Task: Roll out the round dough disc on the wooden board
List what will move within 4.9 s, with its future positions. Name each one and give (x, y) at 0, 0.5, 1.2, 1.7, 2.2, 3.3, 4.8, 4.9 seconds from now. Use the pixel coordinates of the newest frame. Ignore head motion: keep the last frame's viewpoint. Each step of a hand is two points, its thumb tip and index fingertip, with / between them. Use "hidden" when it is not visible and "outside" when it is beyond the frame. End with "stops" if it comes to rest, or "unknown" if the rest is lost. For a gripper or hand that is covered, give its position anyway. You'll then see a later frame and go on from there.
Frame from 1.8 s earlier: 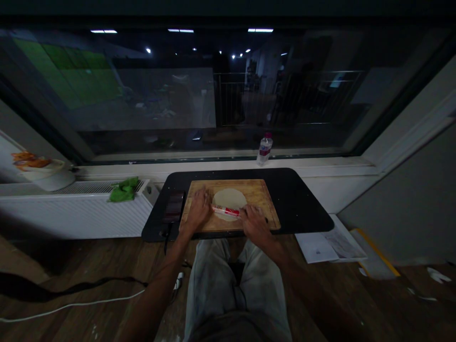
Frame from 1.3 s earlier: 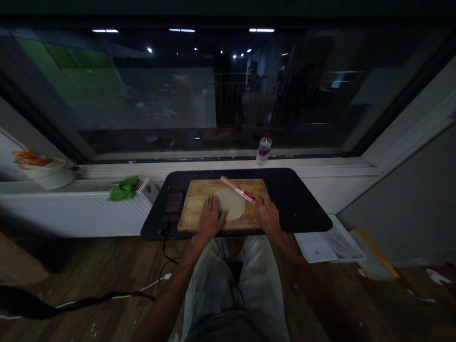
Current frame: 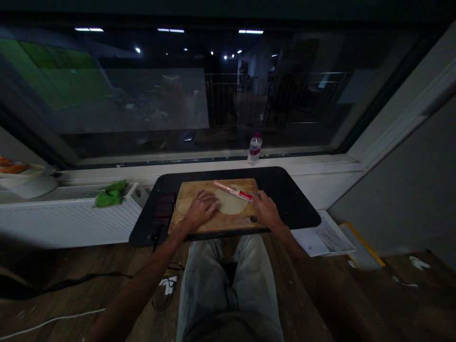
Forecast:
wooden rolling pin with red label: (236, 193) (229, 199) (229, 202) (229, 208) (229, 212) (231, 204) stops
left hand: (217, 201)/(220, 202) (216, 192)/(221, 188) (217, 193)/(218, 183) (214, 200)/(215, 190) (212, 204)/(213, 195) (218, 200)/(212, 190) stops
right hand: (252, 201)/(250, 196) (243, 196)/(241, 194) (245, 192)/(247, 180) (247, 203)/(249, 191) (246, 211)/(250, 199) (242, 190)/(242, 179) (233, 182)/(233, 172) (232, 183)/(233, 172)

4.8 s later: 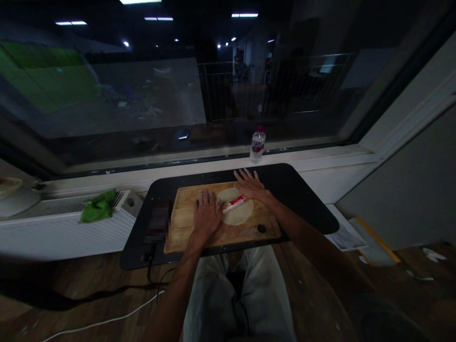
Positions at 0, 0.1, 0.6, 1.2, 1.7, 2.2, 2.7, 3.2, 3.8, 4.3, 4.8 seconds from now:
wooden rolling pin with red label: (232, 204) (234, 206) (241, 215) (247, 216) (244, 205) (248, 184) (238, 187) (216, 206) (217, 206) (217, 210) (216, 214)
round dough disc: (234, 205) (234, 205) (234, 205) (234, 205) (234, 205) (232, 204) (216, 211) stops
left hand: (219, 202)/(214, 192) (222, 207)/(217, 195) (238, 226)/(229, 207) (244, 235)/(238, 215) (224, 214)/(217, 196) (255, 208)/(256, 195) (233, 222)/(241, 213) (200, 198)/(200, 191) (201, 199)/(207, 188) (201, 195)/(204, 189) (203, 199)/(201, 191)
right hand: (235, 184)/(235, 172) (234, 184)/(235, 172) (250, 194)/(246, 181) (260, 200)/(256, 187) (264, 209)/(258, 200) (267, 200)/(264, 190) (257, 200)/(253, 190) (236, 205)/(231, 199) (231, 194)/(225, 182) (230, 200)/(228, 186) (232, 209)/(233, 195)

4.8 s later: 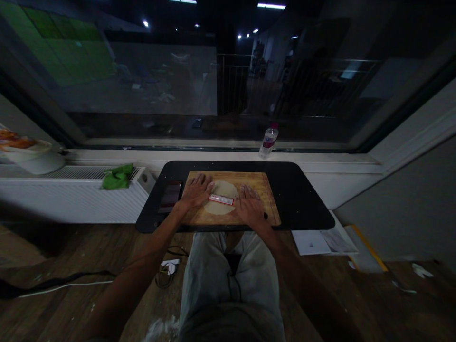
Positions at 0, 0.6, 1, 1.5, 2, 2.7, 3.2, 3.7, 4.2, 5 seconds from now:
wooden rolling pin with red label: (222, 199) (222, 202) (225, 194) (223, 188) (223, 199) (219, 206) (218, 200) (218, 190) (219, 193) (219, 205)
left hand: (212, 184)/(210, 177) (212, 185)/(211, 178) (215, 178)/(214, 171) (212, 172)/(211, 167) (209, 192)/(208, 181) (203, 207)/(206, 202) (203, 190)/(205, 183) (208, 171)/(208, 168) (208, 179)/(206, 172) (205, 202)/(204, 190)

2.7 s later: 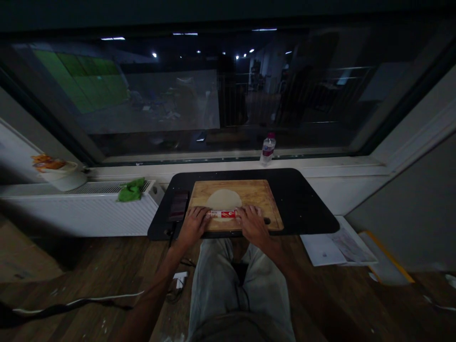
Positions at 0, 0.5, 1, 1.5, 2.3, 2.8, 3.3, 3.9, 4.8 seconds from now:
wooden rolling pin with red label: (223, 214) (222, 209) (222, 199) (223, 202) (223, 213) (224, 208) (224, 201) (224, 195) (223, 205)
left hand: (208, 216)/(211, 211) (207, 200)/(209, 193) (212, 182)/(212, 178) (212, 189)/(211, 182) (210, 210)/(209, 199) (211, 200)/(212, 191) (213, 188)/(213, 185) (216, 178)/(216, 176) unknown
right hand: (238, 218)/(235, 209) (237, 202)/(236, 194) (237, 182)/(237, 176) (234, 190)/(236, 180) (236, 210)/(239, 199) (233, 199)/(235, 188) (230, 187)/(234, 179) (230, 173)/(232, 173) (232, 197)/(234, 190)

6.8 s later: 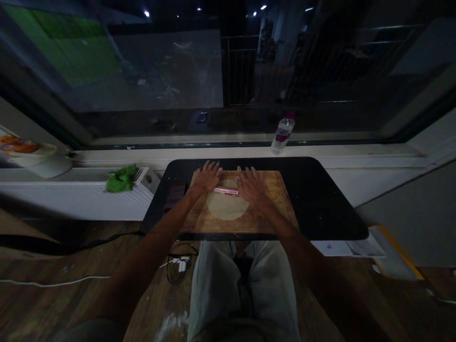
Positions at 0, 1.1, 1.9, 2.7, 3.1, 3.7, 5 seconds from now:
wooden rolling pin with red label: (227, 191) (221, 209) (222, 199) (223, 193) (223, 198) (223, 210) (228, 191)
left hand: (220, 169)/(219, 165) (205, 198)/(207, 183) (211, 187)/(210, 177) (211, 180)/(210, 170) (210, 190)/(212, 179) (212, 210)/(214, 194) (224, 187)/(225, 178)
right hand: (237, 178)/(238, 167) (229, 219)/(230, 200) (231, 192)/(232, 181) (232, 179)/(235, 170) (233, 191)/(238, 180) (232, 216)/(234, 199) (232, 183)/(235, 176)

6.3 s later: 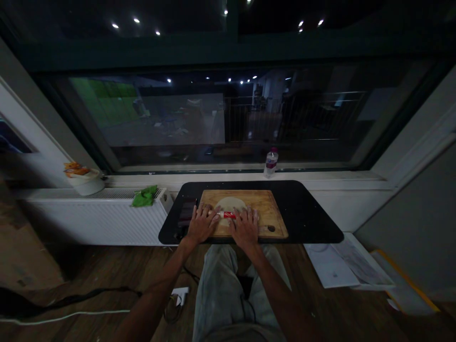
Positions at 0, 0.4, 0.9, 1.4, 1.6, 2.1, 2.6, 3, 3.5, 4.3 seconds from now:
wooden rolling pin with red label: (226, 215) (227, 209) (230, 200) (230, 203) (232, 205) (239, 210) (242, 220) (245, 217) (253, 193) (238, 205)
left hand: (215, 218)/(219, 207) (220, 209)/(221, 202) (223, 201)/(222, 196) (224, 208)/(225, 199) (228, 215)/(227, 206) (230, 216)/(231, 208) (236, 207)/(238, 204) (235, 207)/(236, 199) (250, 217)/(233, 203) (225, 196)/(225, 196)
right hand: (231, 219)/(235, 208) (234, 209)/(237, 200) (235, 197)/(238, 191) (237, 192)/(237, 187) (240, 194)/(238, 191) (251, 205)/(249, 199) (254, 232)/(248, 219) (254, 223)/(249, 216) (263, 207)/(261, 201) (254, 214)/(249, 208)

